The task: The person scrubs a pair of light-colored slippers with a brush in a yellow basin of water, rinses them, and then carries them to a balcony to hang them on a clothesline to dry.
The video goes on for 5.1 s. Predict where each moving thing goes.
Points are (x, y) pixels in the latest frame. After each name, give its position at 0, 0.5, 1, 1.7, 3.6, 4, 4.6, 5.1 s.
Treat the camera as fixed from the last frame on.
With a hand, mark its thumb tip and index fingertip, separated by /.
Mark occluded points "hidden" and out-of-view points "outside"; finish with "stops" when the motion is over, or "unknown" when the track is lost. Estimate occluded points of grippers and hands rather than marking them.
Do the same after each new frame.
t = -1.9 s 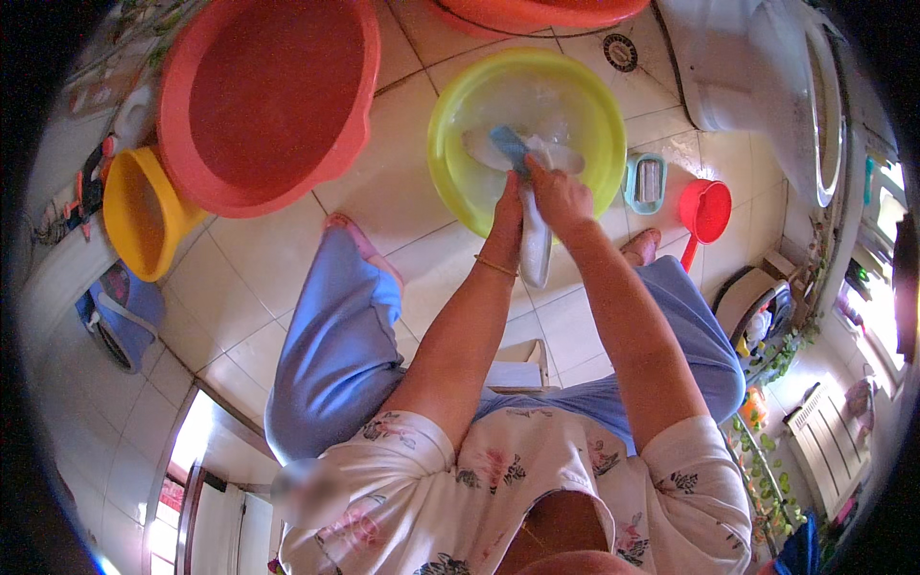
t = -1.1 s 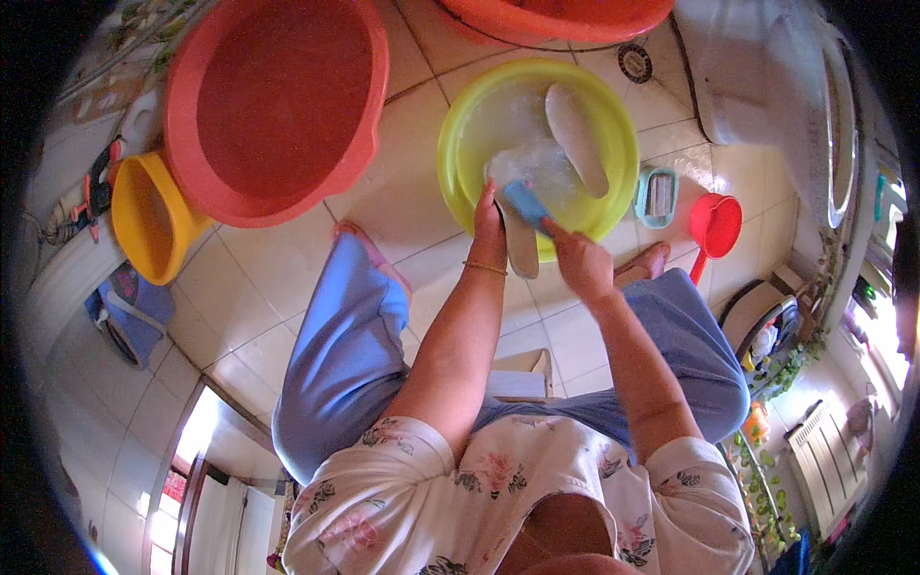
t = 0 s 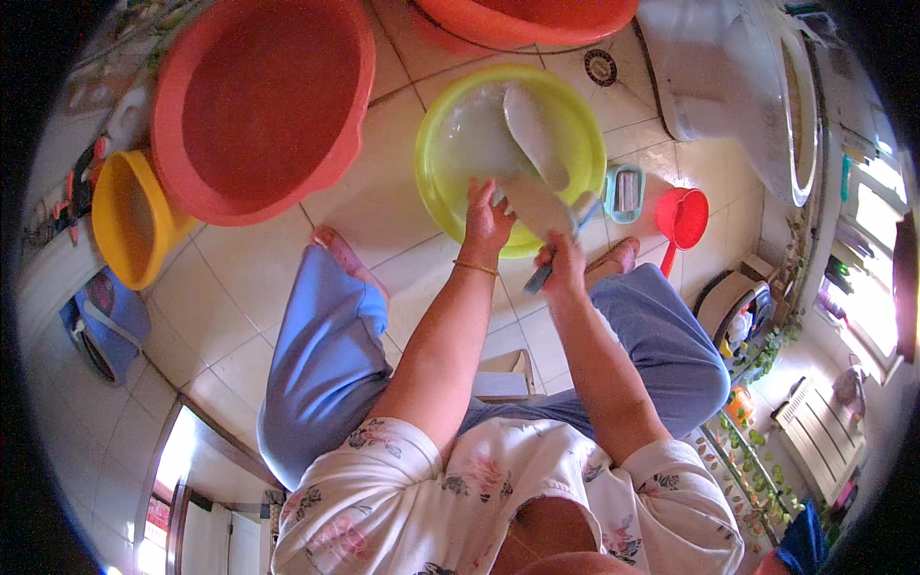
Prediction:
blue scrub brush: (569, 234) (508, 187) (498, 157) (552, 132) (553, 168) (503, 159) (499, 201) (490, 202)
white and pale green insole: (538, 207) (487, 216) (510, 221) (515, 210) (557, 152) stops
white and pale green insole: (535, 135) (535, 135) (535, 135) (535, 135) (494, 212) (513, 222) (492, 220) (489, 225)
left hand: (492, 183)/(480, 175) (454, 174)/(468, 172) (472, 173)/(492, 172) (473, 160)/(449, 143) (456, 166)/(485, 155) (476, 171)/(498, 162) (466, 173)/(492, 164) (443, 172)/(477, 164)
right hand: (554, 231)/(556, 230) (537, 199)/(536, 181) (518, 186)/(505, 167) (548, 164)/(572, 139) (554, 193)/(559, 174) (524, 196)/(515, 178) (523, 230)/(513, 206) (522, 226)/(507, 206)

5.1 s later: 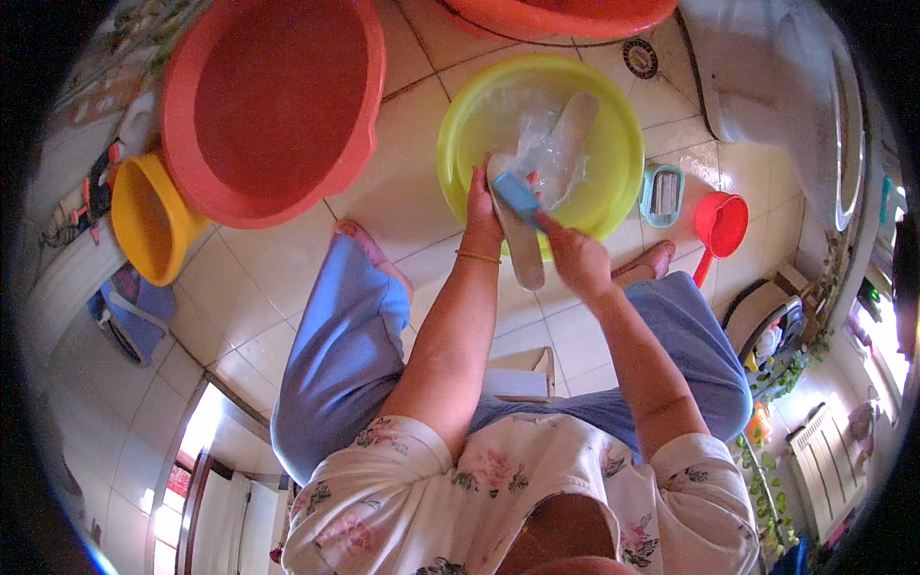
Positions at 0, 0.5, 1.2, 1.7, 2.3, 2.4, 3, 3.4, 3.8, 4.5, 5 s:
blue scrub brush: (522, 200) (530, 201) (581, 180) (631, 135) (519, 214) (525, 166) (533, 146) (526, 201) (519, 198) (526, 211) (544, 147)
white and pale green insole: (517, 227) (525, 228) (534, 157) (565, 171) (514, 196) (529, 214) (528, 222) (518, 229) (522, 227) (521, 225) (505, 175)
left hand: (474, 165)/(510, 157) (494, 172)/(522, 164) (513, 160)/(517, 141) (504, 174)/(524, 148) (489, 164)/(523, 153) (500, 167)/(529, 158) (512, 179)/(536, 179) (494, 173)/(515, 170) (502, 172)/(534, 173) (503, 170)/(523, 168) (508, 169)/(493, 173)
right hand: (554, 227)/(540, 204) (559, 235)/(547, 209) (558, 193)/(560, 194) (602, 160)/(606, 156) (545, 254)/(532, 225) (546, 212)/(535, 187) (553, 168)/(542, 146) (548, 229)/(539, 211) (537, 229)/(527, 205) (544, 242)/(538, 215) (534, 157)/(544, 134)

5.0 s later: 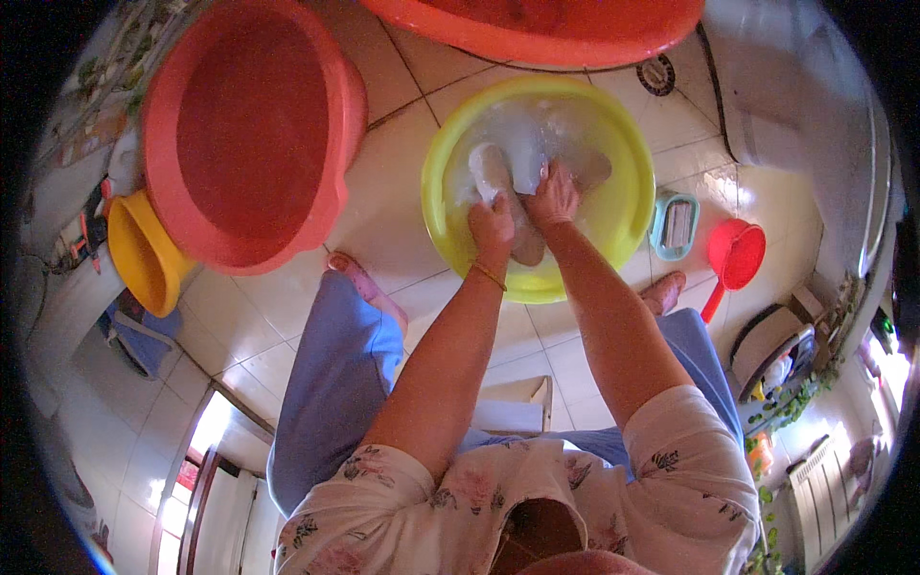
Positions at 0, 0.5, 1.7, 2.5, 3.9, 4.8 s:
blue scrub brush: (543, 170) (564, 236) (523, 223) (570, 206) stops
white and pale green insole: (586, 175) (588, 169) (576, 209) hidden hidden hidden
white and pale green insole: (503, 198) (493, 160) (532, 266) (502, 214) (534, 243) (499, 176)
left hand: (504, 196)/(488, 200) (500, 188)/(498, 188) (491, 213)/(518, 188) (505, 218)/(494, 213) (492, 180)/(488, 177) (493, 205)/(476, 188)
right hand: (532, 182)/(543, 155) (532, 182)/(536, 163) (554, 282)/(548, 250) (549, 215)/(537, 189) (554, 255)/(564, 241) (527, 189)/(541, 152)

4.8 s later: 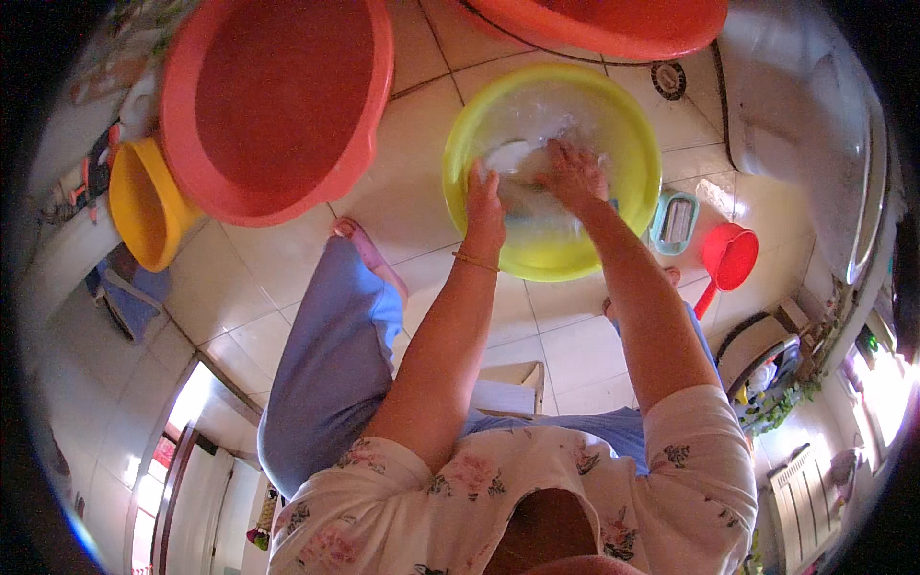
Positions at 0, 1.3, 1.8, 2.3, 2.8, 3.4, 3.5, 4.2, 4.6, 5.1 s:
blue scrub brush: (583, 189) (583, 189) (583, 189) (583, 189) (583, 189) (583, 189) (583, 189) (552, 139) (560, 165) (584, 197)
white and pale green insole: hidden (627, 253) (610, 376) (631, 385) (657, 295) (630, 354) (617, 310) (503, 221) (502, 211) (502, 212)
white and pale green insole: (515, 158) (535, 225) (614, 336) (617, 328) (553, 292) (593, 238) (586, 220) hidden hidden hidden
left hand: (507, 185)/(491, 168) (511, 216)/(504, 179) (591, 345)/(626, 354) (584, 357)/(611, 336) (550, 316)/(557, 267) (572, 278)/(546, 225) (561, 274)/(574, 234) (505, 208)/(503, 180) (478, 186)/(502, 172) (448, 178)/(505, 164)
right hand: (540, 174)/(556, 141) (633, 243)/(619, 235) (629, 324)/(608, 319) (646, 338)/(629, 311) (655, 285)/(643, 266) (592, 341)/(625, 311) (582, 337)/(614, 312) (561, 181)/(577, 153) (580, 174)/(579, 160) (583, 193)/(590, 165)

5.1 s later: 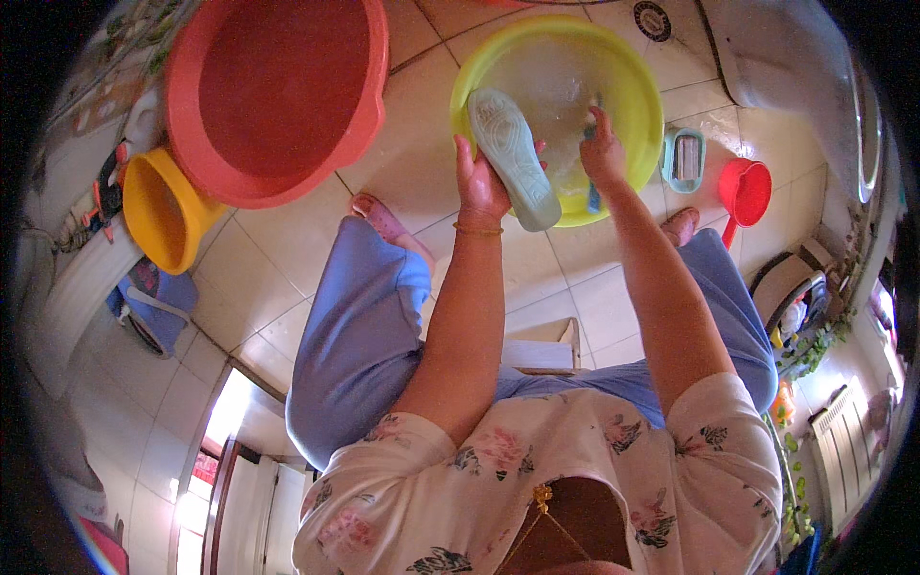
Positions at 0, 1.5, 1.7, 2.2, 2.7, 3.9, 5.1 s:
blue scrub brush: (592, 144) (558, 129) (537, 176) (542, 140) (555, 184) (553, 172) (588, 130)
white and pale green insole: (513, 158) (556, 197) (532, 178) (545, 199) (528, 192) (538, 173) (560, 159)
left hand: (457, 136)/(509, 118) (523, 140)/(549, 137) (499, 139)/(533, 136) (504, 140)/(535, 138) (498, 144)/(527, 138) (505, 135)/(537, 136) (529, 137)/(552, 131)
right hand: (590, 141)/(593, 113) (564, 162)/(559, 140) (547, 205)/(540, 177) (552, 176)/(539, 147) (573, 211)/(560, 191) (575, 201)/(567, 177) (559, 155)/(590, 128)

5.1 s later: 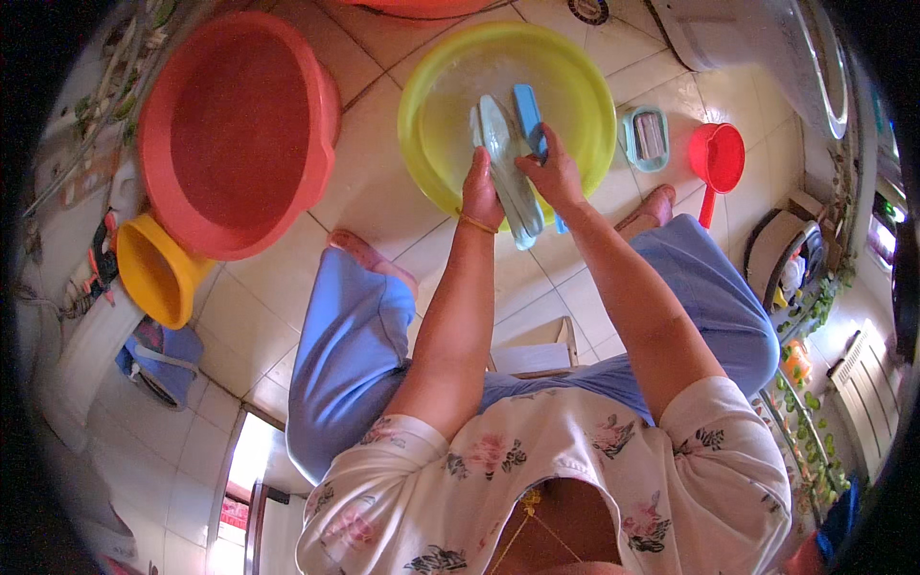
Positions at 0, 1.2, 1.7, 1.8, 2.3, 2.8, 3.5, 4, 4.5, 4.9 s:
blue scrub brush: (533, 129) (483, 182) (502, 193) (506, 183) (542, 141) (525, 111) (524, 109) (490, 117) (513, 116) (577, 177)
white and pale green insole: (509, 164) (555, 112) stops
white and pale green insole: (489, 172) (473, 182) (479, 190) (477, 189) (478, 198) (501, 201) (488, 198) (505, 194) (505, 177) (488, 142)
left hand: (480, 148)/(504, 137) (436, 146)/(470, 130) (435, 153)/(474, 135) (430, 153)/(470, 133) (441, 153)/(464, 132) (489, 149)/(504, 130) (453, 148)/(481, 129) (467, 145)/(496, 129) (455, 147)/(489, 124) (444, 134)/(458, 107)
right hand: (515, 159)/(541, 126) (509, 215)/(501, 190) (523, 226)/(518, 200) (533, 214)/(529, 188) (559, 174)/(556, 154) (540, 136)/(536, 119) (539, 127)/(530, 116) (518, 139)/(509, 119) (530, 142)/(527, 123) (577, 165)/(568, 174)

